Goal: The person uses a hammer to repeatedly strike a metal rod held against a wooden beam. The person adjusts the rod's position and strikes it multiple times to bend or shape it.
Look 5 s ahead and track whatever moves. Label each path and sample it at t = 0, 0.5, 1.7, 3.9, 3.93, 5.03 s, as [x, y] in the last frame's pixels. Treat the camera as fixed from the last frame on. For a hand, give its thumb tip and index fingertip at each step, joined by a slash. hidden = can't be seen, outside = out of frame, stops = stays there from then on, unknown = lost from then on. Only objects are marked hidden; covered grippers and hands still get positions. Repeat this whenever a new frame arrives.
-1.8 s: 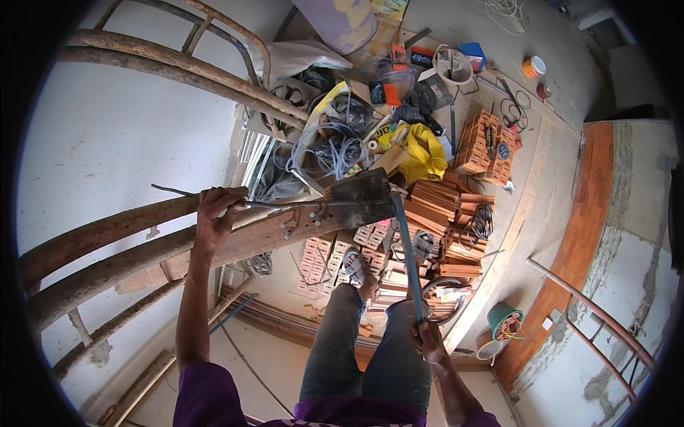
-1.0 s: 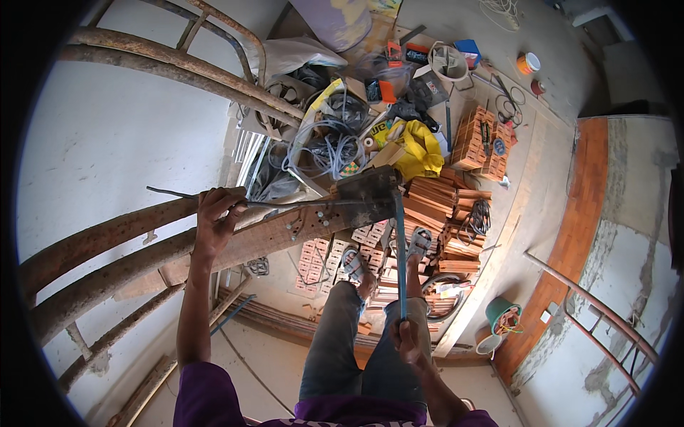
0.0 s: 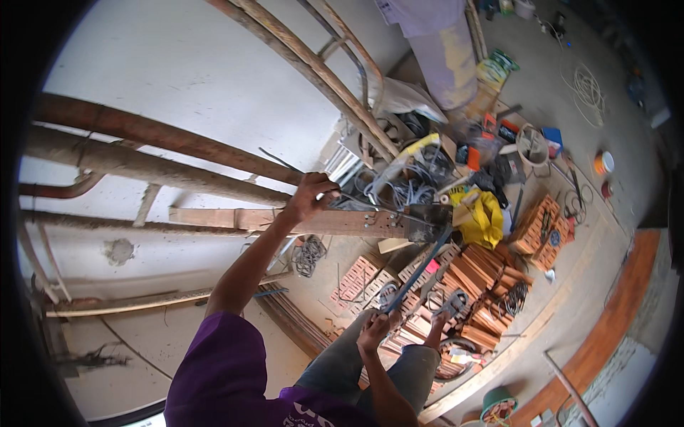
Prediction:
thin dark metal rod: [344, 195] [346, 194] [342, 200] [340, 201] [337, 201] [292, 213]
long blue metal bending tool: [415, 276] [481, 325] [495, 280] [483, 219] stops
left hand: [337, 195]/[336, 190] [345, 189]/[334, 189] [334, 179]/[325, 189] [276, 168]/[290, 181] [276, 168]/[290, 181] [240, 188]/[278, 208]
right hand: [384, 316]/[373, 318] [453, 365]/[454, 367] [463, 325]/[465, 339] [451, 245]/[452, 240] stops

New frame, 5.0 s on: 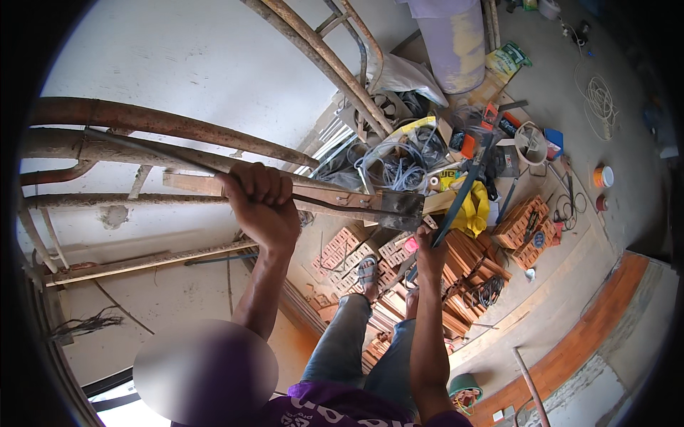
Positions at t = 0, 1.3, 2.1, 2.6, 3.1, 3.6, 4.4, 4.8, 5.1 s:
thin dark metal rod: [267, 190] [361, 190] [376, 198] [379, 200] stops
long blue metal bending tool: [453, 211] [456, 281] [419, 280] [410, 276] [407, 275] [393, 267] [393, 269] [387, 268] [386, 269]
left hand: [216, 172]/[249, 190] [334, 170]/[335, 178] [340, 175]/[341, 183] [330, 169]/[322, 165] [331, 183]/[320, 176] [330, 182]/[319, 174] [333, 185]/[320, 178] stops
right hand: [420, 230]/[420, 226] [446, 315]/[440, 320] [414, 313]/[403, 323] [402, 306]/[396, 309] [399, 309]/[388, 314] [374, 298]/[360, 299] [376, 301]/[362, 303] [361, 298]/[350, 302] [365, 298]/[352, 303]

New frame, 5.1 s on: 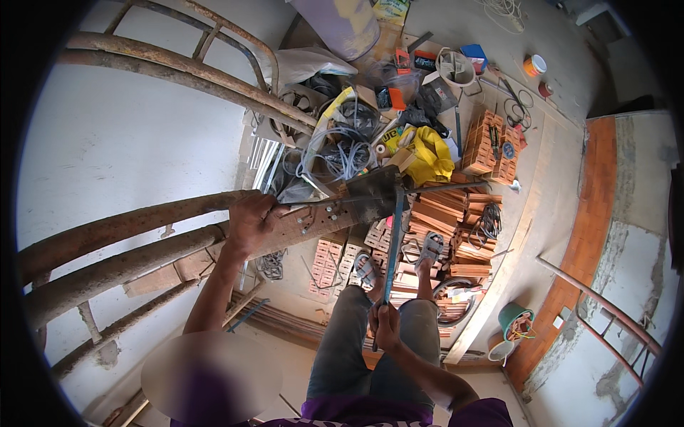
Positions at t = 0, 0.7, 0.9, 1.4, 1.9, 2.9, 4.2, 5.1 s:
thin dark metal rod: [347, 199] [354, 207] [347, 203] [357, 196] [367, 192] [359, 198] [422, 209] [420, 174]
long blue metal bending tool: [391, 263] [389, 270] [381, 270] [449, 272] [431, 143] [437, 131] [510, 258] [494, 286]
left hand: [286, 208]/[272, 209] [294, 213]/[280, 215] [291, 212]/[281, 213] [283, 211]/[265, 215] [285, 210]/[268, 206] [285, 216]/[274, 220] [446, 203]/[434, 196] [415, 162]/[411, 168]
right hand: [388, 306]/[378, 317] [380, 307]/[371, 316] [377, 301]/[368, 312] [431, 311]/[435, 313] [446, 188]/[449, 182] [459, 183]/[471, 188] [508, 276]/[511, 292] [491, 296]/[498, 307]

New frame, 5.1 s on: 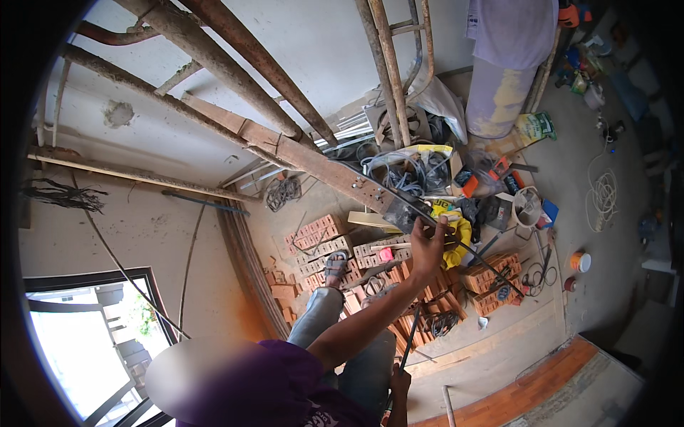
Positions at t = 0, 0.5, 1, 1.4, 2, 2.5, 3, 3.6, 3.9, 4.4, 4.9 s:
thin dark metal rod: [440, 228] [432, 231] [435, 231] [427, 224] [424, 223] [426, 225] [430, 228] [427, 225] stops
long blue metal bending tool: [404, 359] [417, 354] [513, 318] [515, 292] [522, 294] [510, 325] [494, 227] [483, 191] [474, 179] [479, 192] [473, 183]
left hand: [445, 218]/[439, 221] [440, 227]/[438, 227] [440, 228]/[446, 234] [437, 235]/[440, 238] [347, 184]/[349, 176] stops
right hand: [396, 363]/[392, 375] [408, 360]/[401, 373] [489, 318]/[478, 317] [509, 272]/[503, 271] [515, 277]/[503, 276] [500, 329]/[493, 339] [513, 233]/[522, 225] [498, 192]/[502, 176] [489, 176]/[491, 160] [495, 193]/[493, 172] [486, 187]/[494, 166]

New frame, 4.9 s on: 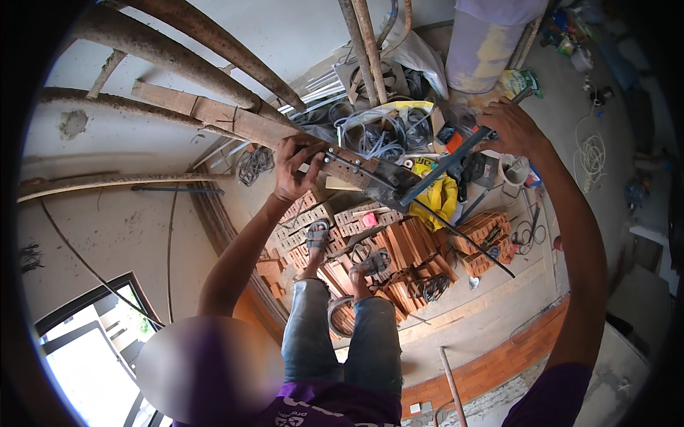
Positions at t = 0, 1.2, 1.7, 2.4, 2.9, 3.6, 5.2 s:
thin dark metal rod: [413, 199] [411, 194] [409, 195] [404, 192] [401, 190] [402, 190] [414, 201]
long blue metal bending tool: [466, 146] [401, 242] [396, 244] [394, 282] [365, 219] [384, 227] [449, 190]
left hand: [320, 155]/[323, 144] [324, 162]/[328, 150] [323, 163]/[335, 150] [323, 162]/[335, 152] [322, 162]/[336, 150] [322, 164]/[335, 151] [323, 158]/[328, 147]
right hand: [481, 152]/[489, 128] [408, 282]/[403, 287] [388, 286]/[392, 286] [363, 298]/[377, 283] [363, 259]/[378, 243] [383, 273]/[396, 259] [466, 189]/[471, 177]

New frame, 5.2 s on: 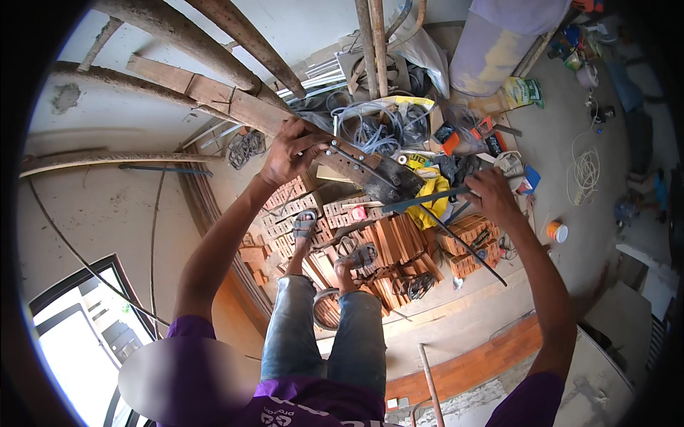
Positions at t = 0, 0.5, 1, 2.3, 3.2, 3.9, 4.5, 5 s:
long blue metal bending tool: [449, 193] [481, 172] [460, 156] [465, 157] [465, 152] [465, 154] [465, 140] [466, 149]
left hand: [323, 149]/[330, 138] [323, 146]/[331, 136] [323, 149]/[330, 137] [443, 226]/[460, 245] [425, 213]/[435, 218] [409, 195]/[427, 211] [406, 191]/[424, 215] [409, 196]/[426, 219]
right hand: [467, 194]/[473, 182] [492, 177]/[500, 162] [481, 151]/[483, 134] [473, 162]/[481, 138] [473, 159]/[477, 135] [490, 150]/[497, 123] [489, 136]/[497, 111] [506, 136]/[511, 112]

